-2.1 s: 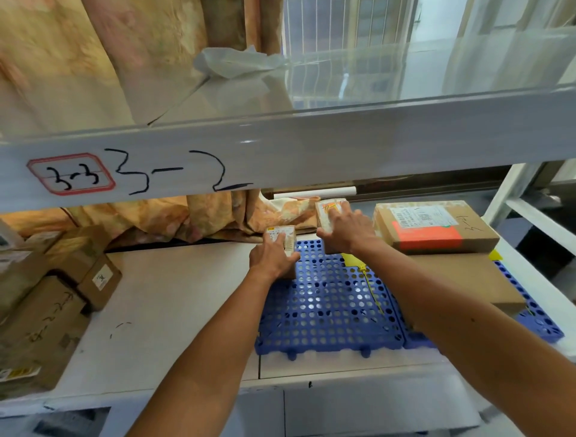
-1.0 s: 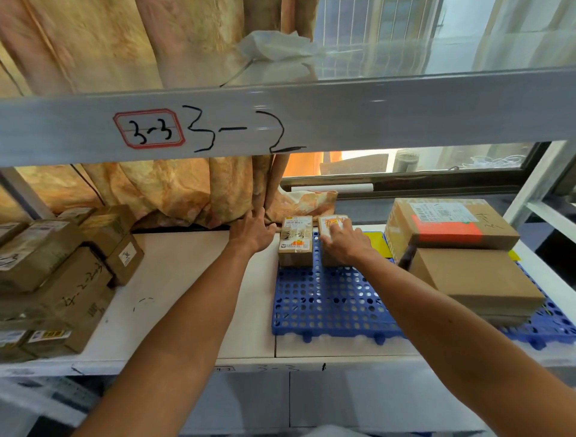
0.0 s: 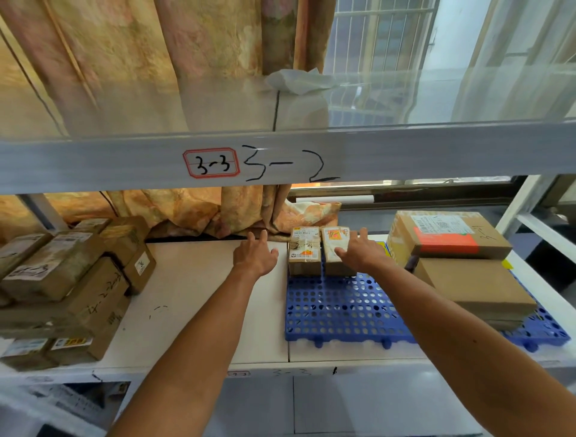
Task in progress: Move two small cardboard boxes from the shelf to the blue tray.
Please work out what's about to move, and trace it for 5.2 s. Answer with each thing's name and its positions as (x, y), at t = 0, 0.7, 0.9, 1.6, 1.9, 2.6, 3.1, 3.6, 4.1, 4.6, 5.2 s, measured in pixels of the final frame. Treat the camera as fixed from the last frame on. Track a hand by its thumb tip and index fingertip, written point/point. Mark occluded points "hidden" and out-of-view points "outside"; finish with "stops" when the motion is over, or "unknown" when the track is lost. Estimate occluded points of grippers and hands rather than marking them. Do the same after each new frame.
small cardboard box with label and handwriting: (54, 264) (54, 264) (54, 264) (54, 264) (54, 264) (54, 264) (54, 264) (54, 264) (54, 264) (62, 270) (68, 267)
left hand: (275, 247)/(262, 229) (285, 272)/(265, 247) (296, 301)/(272, 269) (203, 417)/(163, 346) outside outside outside outside outside outside outside
right hand: (336, 248)/(351, 234) (362, 269)/(373, 250) (388, 284)/(399, 265) (381, 381)/(391, 320) outside/(233, 349) outside outside outside/(33, 250) (17, 257)/(51, 229) (14, 253)/(49, 239) (13, 249)/(52, 236)

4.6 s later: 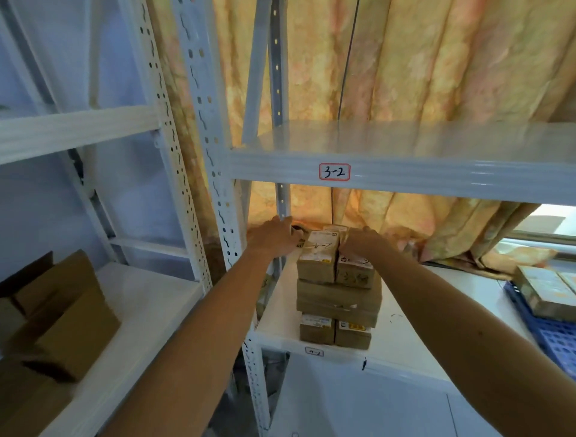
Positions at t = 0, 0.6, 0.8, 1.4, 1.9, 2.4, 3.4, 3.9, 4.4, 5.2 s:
small cardboard box with white label: (319, 256) (319, 256) (319, 256) (318, 255) (323, 257) (323, 254) (465, 258) outside outside outside
small cardboard box with label and handwriting: (356, 264) (360, 262) (361, 262) (387, 250) (418, 264) (424, 281) outside outside outside outside
left hand: (299, 230)/(290, 216) (300, 231)/(291, 221) (300, 231)/(293, 222) (319, 229)/(310, 220) (346, 245)/(331, 229) (347, 244)/(333, 234) (500, 263)/(486, 235) outside outside outside
right hand: (344, 243)/(351, 237) (340, 240)/(351, 235) (339, 246)/(354, 236) (362, 229)/(387, 219) (386, 241)/(415, 232) (396, 258)/(420, 239) outside outside outside outside

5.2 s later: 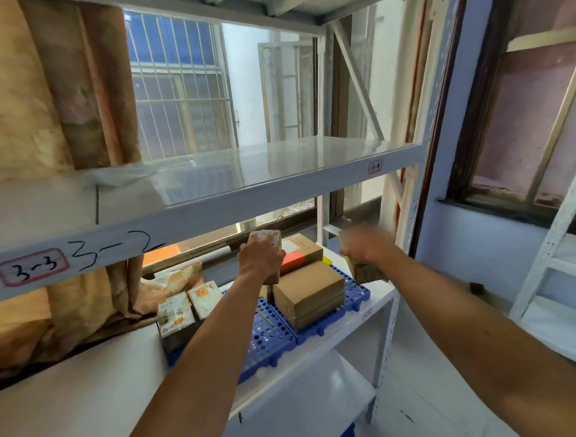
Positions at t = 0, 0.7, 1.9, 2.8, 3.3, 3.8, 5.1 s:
small cardboard box with white label: (265, 254) (264, 242) (265, 247) stops
small cardboard box with label and handwriting: (364, 261) (340, 228) (346, 232) (316, 236) (304, 234) (298, 238) (287, 242)
left hand: (281, 248)/(271, 237) (280, 231)/(268, 225) (284, 232)/(268, 237) (264, 240)/(244, 244) (250, 240)/(231, 249) (255, 237)/(239, 233) (273, 252)/(252, 247)
right hand: (337, 247)/(352, 230) (319, 225)/(325, 209) (328, 230)/(326, 212) (298, 235)/(301, 220) (287, 231)/(292, 216) (287, 229)/(288, 227) (295, 235)/(288, 227)

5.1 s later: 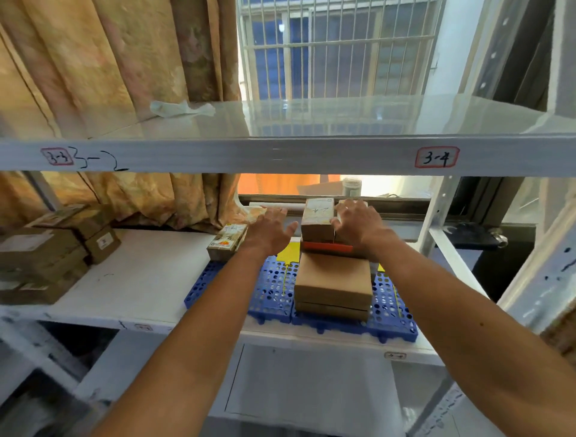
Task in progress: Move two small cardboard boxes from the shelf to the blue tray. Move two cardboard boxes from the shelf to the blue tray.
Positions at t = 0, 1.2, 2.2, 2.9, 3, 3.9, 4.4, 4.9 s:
stacked pair of flat cardboard boxes with white label: (38, 254) (38, 254) (38, 254) (38, 254) (38, 254) (38, 254) (48, 256) (52, 257)
left hand: (294, 223)/(285, 209) outside outside outside outside outside/(16, 213) outside/(31, 228) outside/(31, 231)
right hand: (332, 216)/(337, 205) (6, 330)/(38, 285) outside/(7, 231) (51, 224)/(62, 212) (46, 220)/(61, 205) (5, 242)/(47, 227) outside/(48, 227) (9, 274)/(52, 227)

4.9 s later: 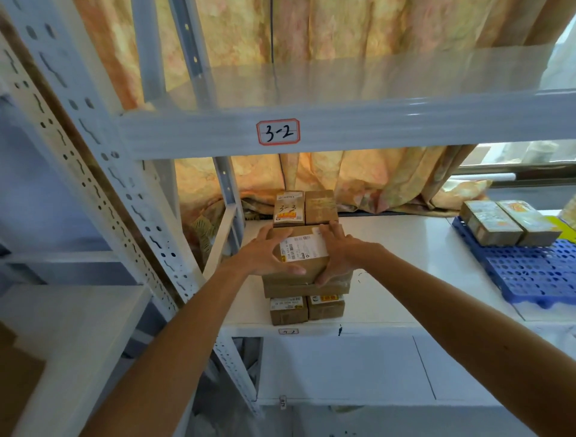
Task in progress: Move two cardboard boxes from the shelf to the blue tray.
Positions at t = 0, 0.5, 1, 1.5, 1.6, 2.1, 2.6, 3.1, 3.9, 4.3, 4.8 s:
stacked pair of flat cardboard boxes with white label: (306, 259) (303, 260) (305, 260) (312, 274) (313, 277) (319, 285) (334, 262) (404, 253) outside outside outside
left hand: (303, 272)/(290, 230) (303, 287)/(291, 226) (304, 292)/(289, 226) (300, 306)/(292, 236) (301, 309)/(293, 239) (301, 316)/(302, 244) (311, 296)/(318, 216) (374, 288)/(390, 200) outside outside outside
right hand: (316, 286)/(321, 222) (315, 285)/(319, 225) (320, 287)/(320, 226) (328, 305)/(323, 238) (331, 308)/(325, 240) (339, 318)/(327, 243) (354, 298)/(350, 213) (424, 291)/(428, 196) outside outside outside

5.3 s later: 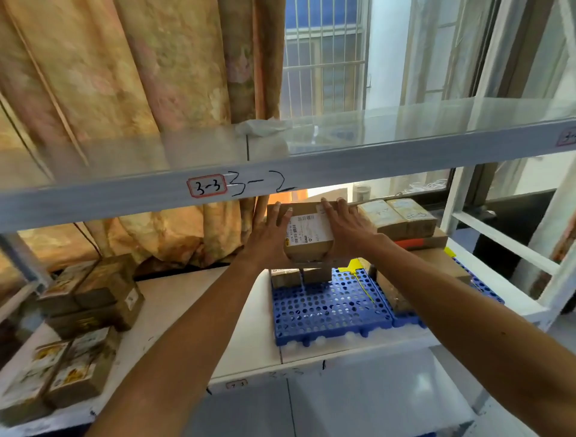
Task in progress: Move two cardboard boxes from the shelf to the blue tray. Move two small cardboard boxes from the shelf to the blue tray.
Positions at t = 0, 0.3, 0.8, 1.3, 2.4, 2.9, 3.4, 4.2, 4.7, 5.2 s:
stacked pair of flat cardboard boxes with white label: (309, 234) (304, 229) (301, 226) (299, 235) (301, 241) stops
left hand: (303, 264)/(290, 207) (298, 257)/(286, 207) (292, 250)/(284, 209) (289, 251)/(287, 220) (285, 259)/(283, 225) (301, 268)/(288, 229) (338, 328)/(317, 274) (307, 435)/(272, 359) outside outside
right hand: (318, 261)/(325, 196) (317, 254)/(319, 195) (318, 245)/(318, 202) (316, 248)/(318, 221) (335, 251)/(332, 215) (373, 257)/(371, 235) (433, 311)/(433, 287) (404, 396)/(386, 336) outside/(259, 426) outside/(90, 429)

